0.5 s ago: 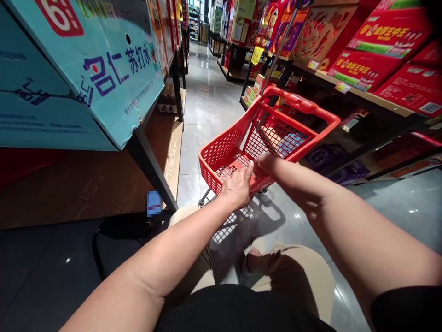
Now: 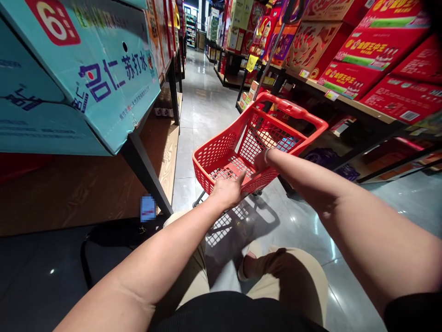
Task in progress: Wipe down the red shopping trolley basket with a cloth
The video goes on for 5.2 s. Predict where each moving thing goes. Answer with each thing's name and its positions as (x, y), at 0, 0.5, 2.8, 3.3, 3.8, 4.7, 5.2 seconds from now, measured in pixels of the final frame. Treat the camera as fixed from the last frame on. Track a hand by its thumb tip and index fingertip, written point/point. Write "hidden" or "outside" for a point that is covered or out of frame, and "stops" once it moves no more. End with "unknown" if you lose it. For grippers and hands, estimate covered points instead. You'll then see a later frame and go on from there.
red shopping trolley: (245, 155) (246, 155) (263, 162) (264, 163) (262, 163) (263, 164) (263, 158)
off-white cloth: hidden (267, 155) (233, 209) (279, 198) (300, 183) (351, 147) (277, 165)
left hand: (246, 193)/(243, 172) (245, 185)/(244, 179) (250, 181)/(242, 183) (249, 183)/(242, 187) (247, 184)/(237, 188) (241, 179)/(234, 182) (258, 179)/(253, 175)

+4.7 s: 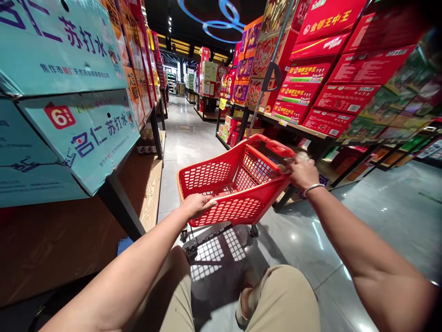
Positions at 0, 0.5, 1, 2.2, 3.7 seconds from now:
off-white cloth: (296, 161) (244, 183) (314, 158) (234, 192) (255, 208)
left hand: (216, 202)/(211, 206) (231, 199)/(228, 196) (226, 194)/(223, 198) (225, 200)/(224, 202) (227, 201)/(224, 203)
right hand: (287, 172)/(285, 169) (238, 195)/(235, 193) (303, 168)/(303, 166) (237, 202)/(233, 200) (247, 213)/(250, 207)

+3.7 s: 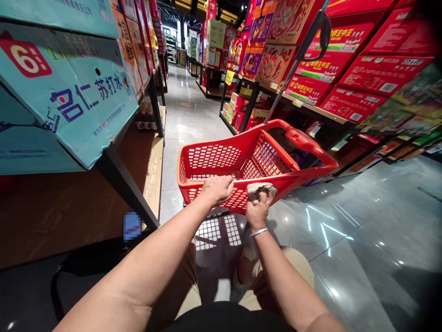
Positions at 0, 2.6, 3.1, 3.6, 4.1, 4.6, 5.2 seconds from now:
red shopping trolley: (238, 171) (240, 171) (249, 171) (249, 173) (238, 172) (241, 168) (244, 170)
off-white cloth: (261, 192) hidden (247, 173) (268, 174) (256, 169) (271, 173) (291, 179)
left hand: (233, 183)/(229, 185) (233, 197)/(233, 186) (235, 194)/(230, 178) (224, 185)/(224, 169) (245, 187)/(242, 170) (240, 178)/(240, 176) (242, 180)/(249, 171)

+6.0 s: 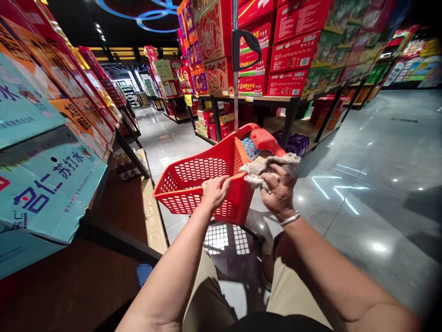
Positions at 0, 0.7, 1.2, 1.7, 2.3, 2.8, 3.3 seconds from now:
red shopping trolley: (218, 180) (216, 184) (216, 184) (216, 182) (213, 185) (205, 186) (200, 191)
off-white cloth: (268, 170) (273, 153) (277, 157) (240, 226) (276, 166) (260, 172) (258, 138)
left hand: (228, 180)/(229, 179) (229, 183)/(231, 179) (226, 184)/(229, 179) (227, 183)/(230, 179) (225, 186)/(226, 182) (244, 188)/(237, 180) (241, 200)/(230, 189)
right hand: (263, 183)/(259, 175) (270, 163)/(268, 158) (267, 170)/(266, 165) (243, 228)/(236, 231) (276, 177)/(271, 165) (264, 179)/(258, 173) (257, 137)/(256, 138)

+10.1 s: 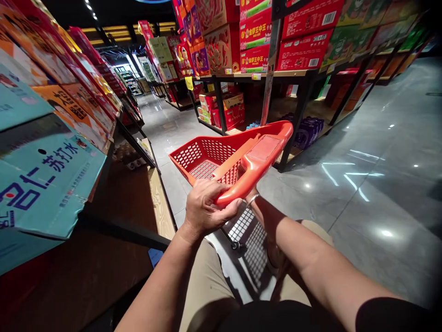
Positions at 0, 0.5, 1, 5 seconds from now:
red shopping trolley: (224, 166) (220, 163) hidden (217, 173)
left hand: (240, 198)/(232, 192) (226, 191)/(216, 189) unknown

